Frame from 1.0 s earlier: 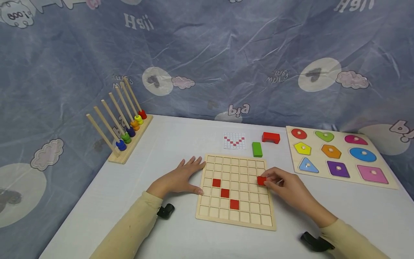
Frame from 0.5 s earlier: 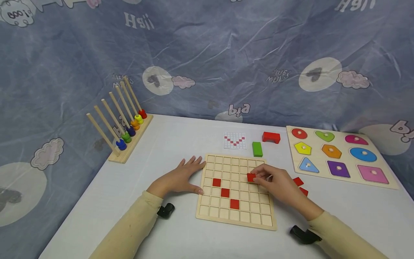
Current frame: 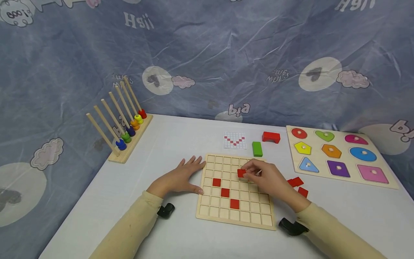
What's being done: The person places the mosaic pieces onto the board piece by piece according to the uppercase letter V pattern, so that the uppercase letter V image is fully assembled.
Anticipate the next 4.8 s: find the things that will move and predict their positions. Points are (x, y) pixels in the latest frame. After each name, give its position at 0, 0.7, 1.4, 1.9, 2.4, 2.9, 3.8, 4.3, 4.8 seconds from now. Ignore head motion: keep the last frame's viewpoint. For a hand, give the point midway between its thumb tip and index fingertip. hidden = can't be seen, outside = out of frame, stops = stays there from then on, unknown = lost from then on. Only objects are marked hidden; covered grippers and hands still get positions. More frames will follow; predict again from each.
red square mosaic tile: (242, 173) (225, 171) (213, 173) (211, 173) stops
right hand: (248, 174) (230, 170) (219, 172) (216, 173) (214, 173) (213, 173) (213, 173) (216, 173) (224, 177)

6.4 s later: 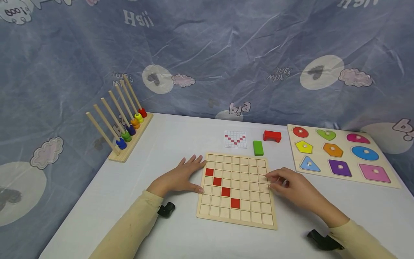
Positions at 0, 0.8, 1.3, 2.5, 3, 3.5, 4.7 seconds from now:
red square mosaic tile: (292, 183) (292, 183) (283, 184) (282, 182) (275, 183) (265, 188) (249, 194)
right hand: (273, 182) (292, 182) (286, 186) (286, 183) (281, 184) (271, 188) (255, 195)

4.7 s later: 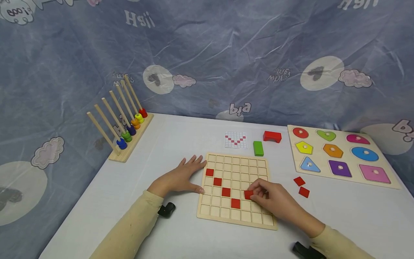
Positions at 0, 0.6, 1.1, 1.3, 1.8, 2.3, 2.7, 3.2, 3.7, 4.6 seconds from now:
right hand: (255, 195) (252, 196) (250, 196) (249, 196) (249, 196) (249, 196) (252, 195) (261, 196) (278, 193) (306, 192)

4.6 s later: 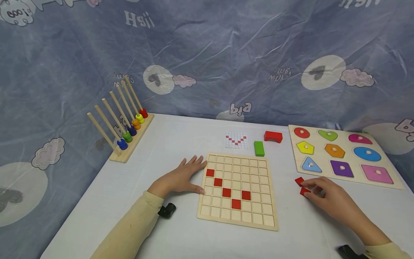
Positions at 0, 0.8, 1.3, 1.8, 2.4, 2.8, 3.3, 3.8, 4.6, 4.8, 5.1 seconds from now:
red square mosaic tile: (305, 192) (306, 192) (306, 192) (304, 192) (299, 188) (291, 188) (281, 187) (268, 186) (259, 187) stops
right hand: (308, 192) (309, 194) (309, 194) (309, 193) (302, 188) (296, 187) (287, 186) (275, 186) (263, 187) stops

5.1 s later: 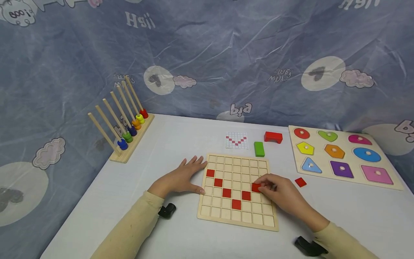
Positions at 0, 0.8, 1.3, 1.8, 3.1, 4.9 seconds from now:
right hand: (262, 188) (261, 188) (260, 188) (260, 188) (274, 189) (305, 184)

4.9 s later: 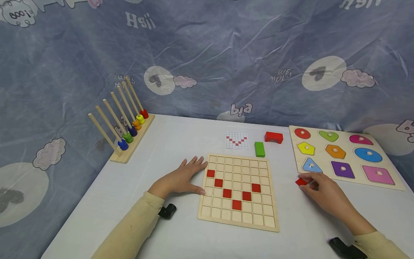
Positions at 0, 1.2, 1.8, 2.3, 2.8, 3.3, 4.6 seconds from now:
red square mosaic tile: (301, 182) (299, 183) (291, 183) (282, 181) (271, 181) (267, 180) (265, 180)
right hand: (306, 185) (303, 183) (297, 182) (289, 180) (277, 180) (274, 180) (269, 181)

